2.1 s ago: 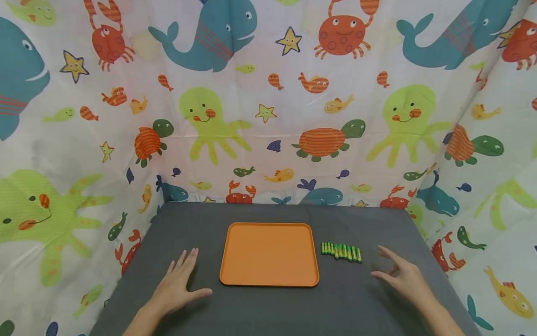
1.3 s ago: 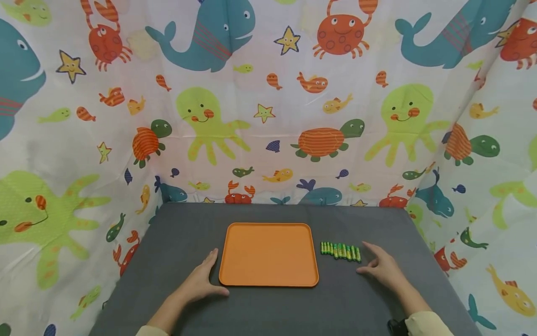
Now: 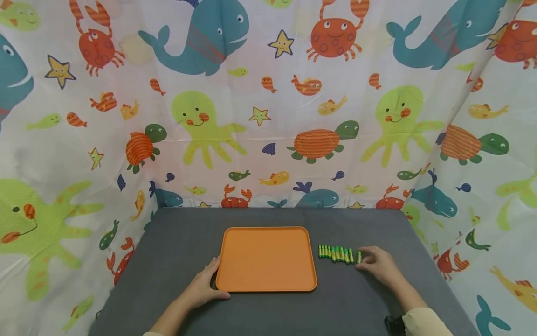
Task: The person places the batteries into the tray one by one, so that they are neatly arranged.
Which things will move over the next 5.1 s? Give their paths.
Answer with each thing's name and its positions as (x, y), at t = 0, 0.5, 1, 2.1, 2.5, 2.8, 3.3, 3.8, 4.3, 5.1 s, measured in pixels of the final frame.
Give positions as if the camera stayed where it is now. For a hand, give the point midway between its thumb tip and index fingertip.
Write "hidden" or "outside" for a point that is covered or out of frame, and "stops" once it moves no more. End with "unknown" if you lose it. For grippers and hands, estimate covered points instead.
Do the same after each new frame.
green AA battery: (359, 258) (352, 250) (331, 244) (283, 240) (272, 241) (262, 242) (250, 242) (244, 247) (243, 252) (243, 253)
right hand: (358, 256) (351, 248) (331, 243) (284, 241) (272, 241) (262, 242) (252, 242) (246, 246) (243, 251) (245, 247)

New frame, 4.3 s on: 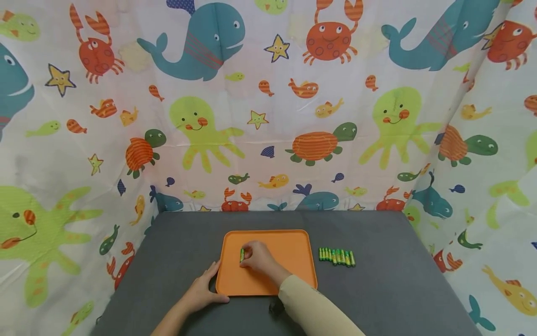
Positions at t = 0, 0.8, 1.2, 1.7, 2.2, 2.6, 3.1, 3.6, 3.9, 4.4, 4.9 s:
right hand: (243, 254) (245, 250) (252, 246) (271, 245) (295, 242) (316, 243) (342, 247) (349, 256) (350, 258) (354, 259) (349, 248)

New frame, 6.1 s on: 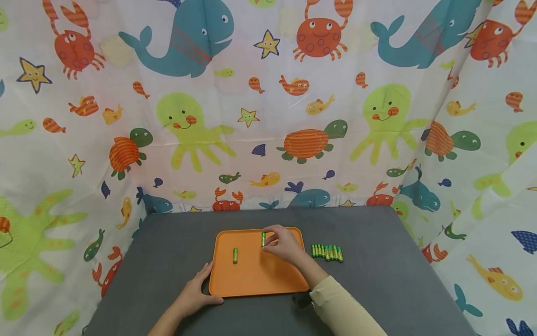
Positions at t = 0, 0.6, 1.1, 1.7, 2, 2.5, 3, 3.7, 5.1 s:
green AA battery: (263, 239) (243, 251) (240, 253) stops
right hand: (264, 239) (244, 250) (241, 252) (247, 243) (251, 239) (265, 231) (279, 231) (310, 234) (340, 250)

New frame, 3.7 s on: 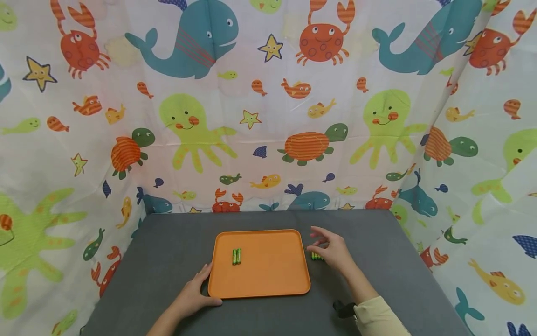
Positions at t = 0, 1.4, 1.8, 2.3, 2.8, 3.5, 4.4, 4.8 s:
green AA battery: (339, 256) (339, 256) (339, 256) (341, 256) (337, 247) (318, 236) (295, 235) (285, 237)
right hand: (310, 236) (339, 253) (339, 255) (341, 254) (338, 247) (318, 236) (295, 235) (286, 237)

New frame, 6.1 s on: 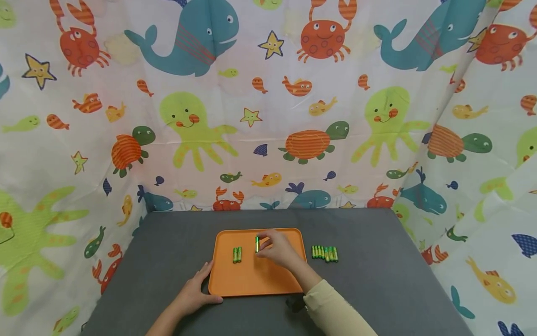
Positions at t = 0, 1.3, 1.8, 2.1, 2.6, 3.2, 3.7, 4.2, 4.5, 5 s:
green AA battery: (257, 244) (246, 252) stops
right hand: (258, 245) (246, 252) (245, 253) (245, 252) (246, 251) (252, 246) (260, 240) (273, 238) (280, 237) (292, 237)

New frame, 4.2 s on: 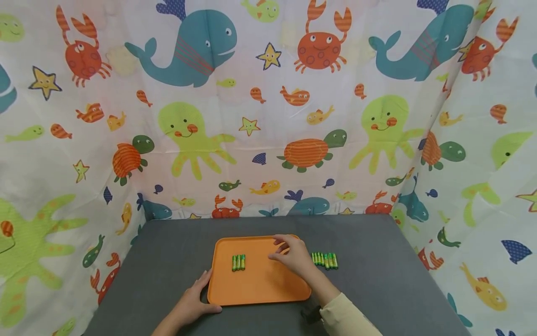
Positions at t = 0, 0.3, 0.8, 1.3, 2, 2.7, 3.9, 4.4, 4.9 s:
green AA battery: (335, 260) (335, 260) (335, 260) (335, 260) (335, 260) (335, 260) (337, 262) (335, 255) (323, 249)
right hand: (272, 245) (279, 245) (291, 244) (303, 246) (320, 251) (332, 256) (338, 261) (334, 254) (323, 248)

